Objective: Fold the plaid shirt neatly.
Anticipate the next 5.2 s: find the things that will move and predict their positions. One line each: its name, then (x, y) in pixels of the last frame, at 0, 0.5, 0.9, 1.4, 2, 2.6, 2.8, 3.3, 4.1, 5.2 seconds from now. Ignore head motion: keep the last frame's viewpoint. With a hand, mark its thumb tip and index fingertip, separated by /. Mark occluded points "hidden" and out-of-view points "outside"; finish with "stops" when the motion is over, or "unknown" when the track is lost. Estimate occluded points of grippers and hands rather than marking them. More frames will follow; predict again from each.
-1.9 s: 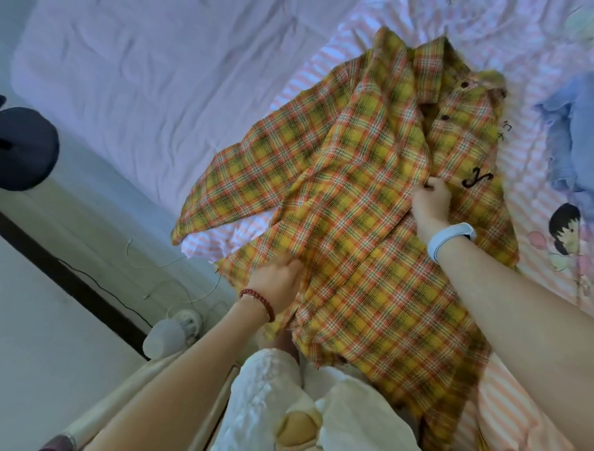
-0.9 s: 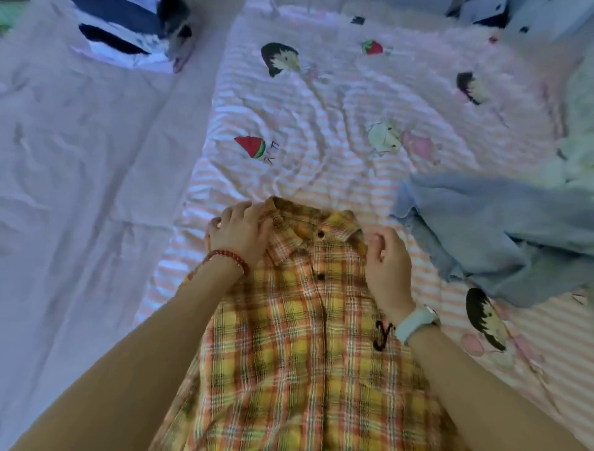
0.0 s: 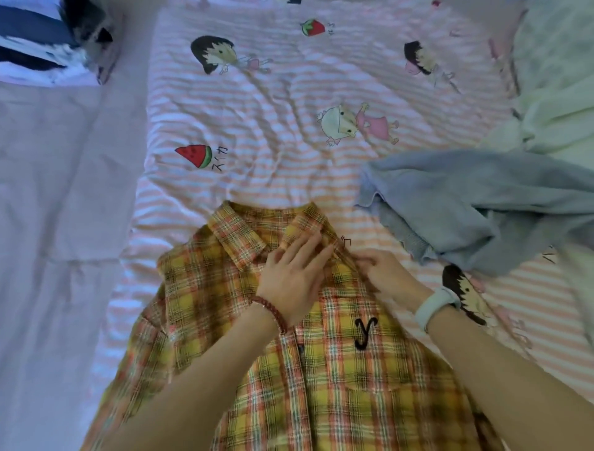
yellow plaid shirt: (297, 391) (308, 417) (308, 423) (318, 430) (320, 443) outside (344, 435) outside (442, 422) outside
left hand: (324, 270)/(330, 240) (319, 240)/(301, 244) (295, 251)/(295, 259) (313, 246)/(310, 247) (425, 372)/(415, 321) (403, 367)/(393, 316) (429, 368)/(419, 327) (540, 360)/(546, 327) outside outside/(164, 443)
right hand: (356, 261)/(341, 256) (352, 295)/(336, 282) (354, 310)/(341, 291) (426, 284)/(428, 296) (476, 362)/(457, 353) (560, 361)/(555, 363) (540, 405)/(526, 388) outside/(512, 439) outside outside

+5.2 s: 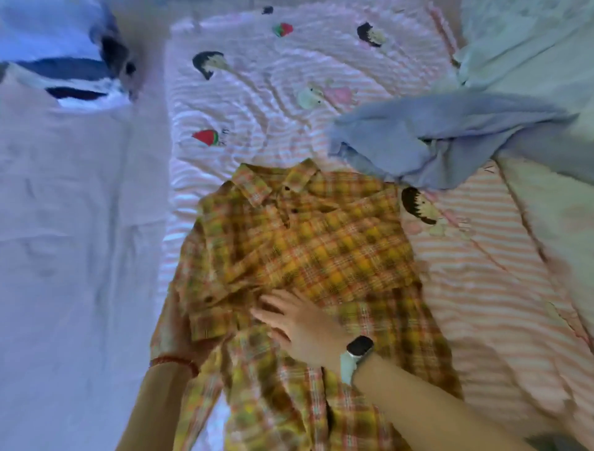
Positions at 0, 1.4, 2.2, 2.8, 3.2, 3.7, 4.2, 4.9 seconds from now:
yellow plaid shirt: (306, 312) (241, 344) (283, 326) (294, 330) (309, 332) (310, 321) (314, 307) (302, 271)
left hand: (186, 305)/(208, 308) (82, 448)/outside (208, 325)/(224, 295) (263, 277)/(258, 283) (267, 253)/(263, 252) (280, 310)/(268, 280) (246, 230)/(235, 211) (232, 183)/(228, 192)
right hand: (269, 323)/(252, 304) (106, 362)/(95, 362) (226, 422)/(231, 423) (399, 374)/(392, 375) (441, 360)/(433, 355) (368, 371)/(360, 343) (349, 208)/(345, 196) (324, 170)/(325, 167)

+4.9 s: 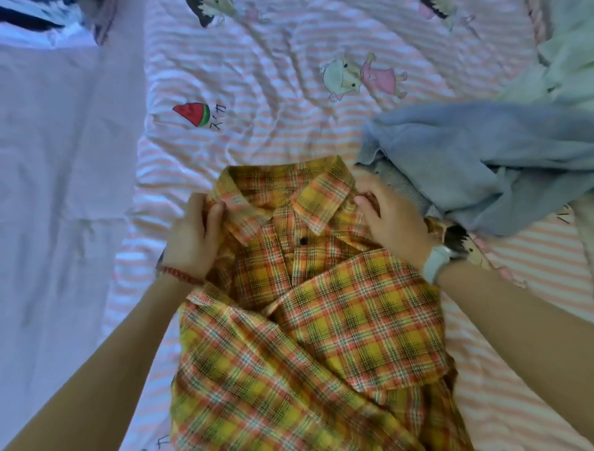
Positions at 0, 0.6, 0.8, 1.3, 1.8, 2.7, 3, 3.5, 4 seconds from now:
yellow plaid shirt: (306, 344) outside outside outside (325, 448) (316, 373) (314, 414) (328, 437) outside
left hand: (220, 201)/(213, 210) outside outside (180, 358)/(184, 354) (134, 357)/(136, 341) (159, 220)/(146, 228) (162, 334)/(157, 320) outside (188, 407)/(163, 385)
right hand: (355, 195)/(355, 190) (429, 428)/(425, 420) outside/(425, 438) (387, 313)/(382, 289) (416, 304)/(417, 286) (457, 192)/(460, 184) (473, 295)/(472, 283) outside (374, 436)/(363, 392)

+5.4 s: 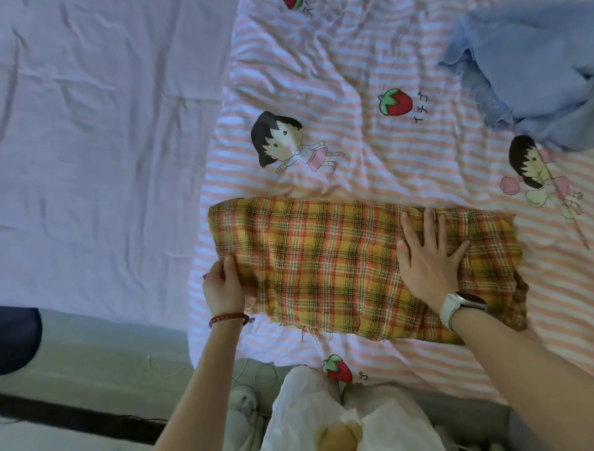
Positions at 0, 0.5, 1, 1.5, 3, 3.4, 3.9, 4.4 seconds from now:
yellow plaid shirt: (364, 270) (363, 269) (353, 266) (364, 262) (377, 268) (367, 269) (371, 272) (386, 275)
left hand: (226, 254)/(236, 273) (222, 248)/(205, 237) (370, 216)/(363, 196) (370, 213)/(360, 193) (435, 310)/(413, 267) (415, 325)/(407, 271) (415, 317)/(415, 265) (458, 289)/(449, 261)
right hand: (399, 241)/(403, 214) (438, 243)/(439, 214) (525, 212)/(514, 216) (565, 256)/(551, 255) (554, 320)/(561, 308) (501, 243)/(509, 218) (522, 257)/(544, 260) (532, 264)/(529, 254)

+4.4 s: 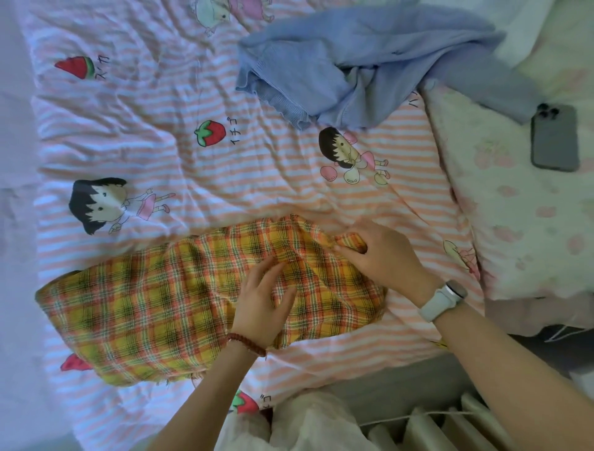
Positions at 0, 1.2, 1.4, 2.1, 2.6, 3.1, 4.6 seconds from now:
yellow plaid shirt: (215, 299) (135, 338) (125, 341) (103, 335) (130, 317) (128, 326) (129, 325)
left hand: (294, 284)/(285, 260) (62, 342)/(95, 319) (70, 349)/(87, 325) (73, 332)/(56, 311) (127, 348)/(118, 352) (90, 371)/(87, 373) (113, 354)/(109, 361)
right hand: (332, 241)/(337, 232) (77, 275)/(99, 266) (115, 272)/(110, 263) (80, 320)/(78, 314) (168, 345)/(162, 336) (162, 340)/(167, 332) (228, 386)/(225, 386)

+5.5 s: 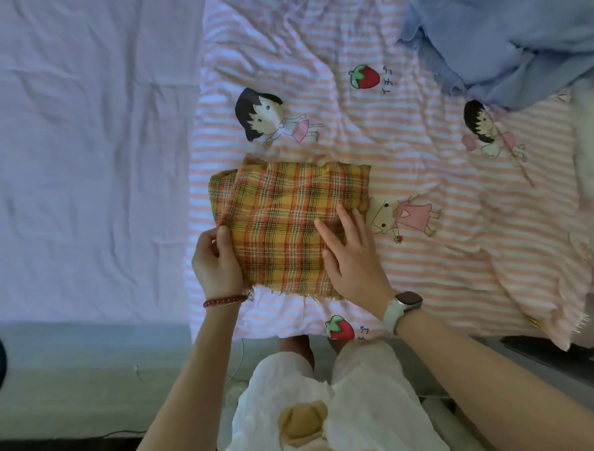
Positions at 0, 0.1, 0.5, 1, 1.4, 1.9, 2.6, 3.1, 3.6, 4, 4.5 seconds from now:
yellow plaid shirt: (292, 228) (287, 234) (293, 230) (282, 232) (288, 230) (289, 230) (295, 232) (253, 321) (75, 446) outside outside
left hand: (220, 227)/(231, 238) (208, 245)/(218, 250) (245, 158)/(246, 182) (158, 166)/(161, 170) (280, 225)/(276, 202) (234, 185)/(213, 161) (248, 215)/(224, 207) (177, 331)/(158, 324) outside outside outside
right hand: (326, 250)/(317, 222) (315, 252)/(307, 227) (330, 224)/(323, 208) (320, 210)/(322, 181) (310, 210)/(309, 184) (339, 267)/(342, 240) (336, 213)/(342, 203) (289, 277)/(290, 246) (92, 381)/(96, 340) outside outside

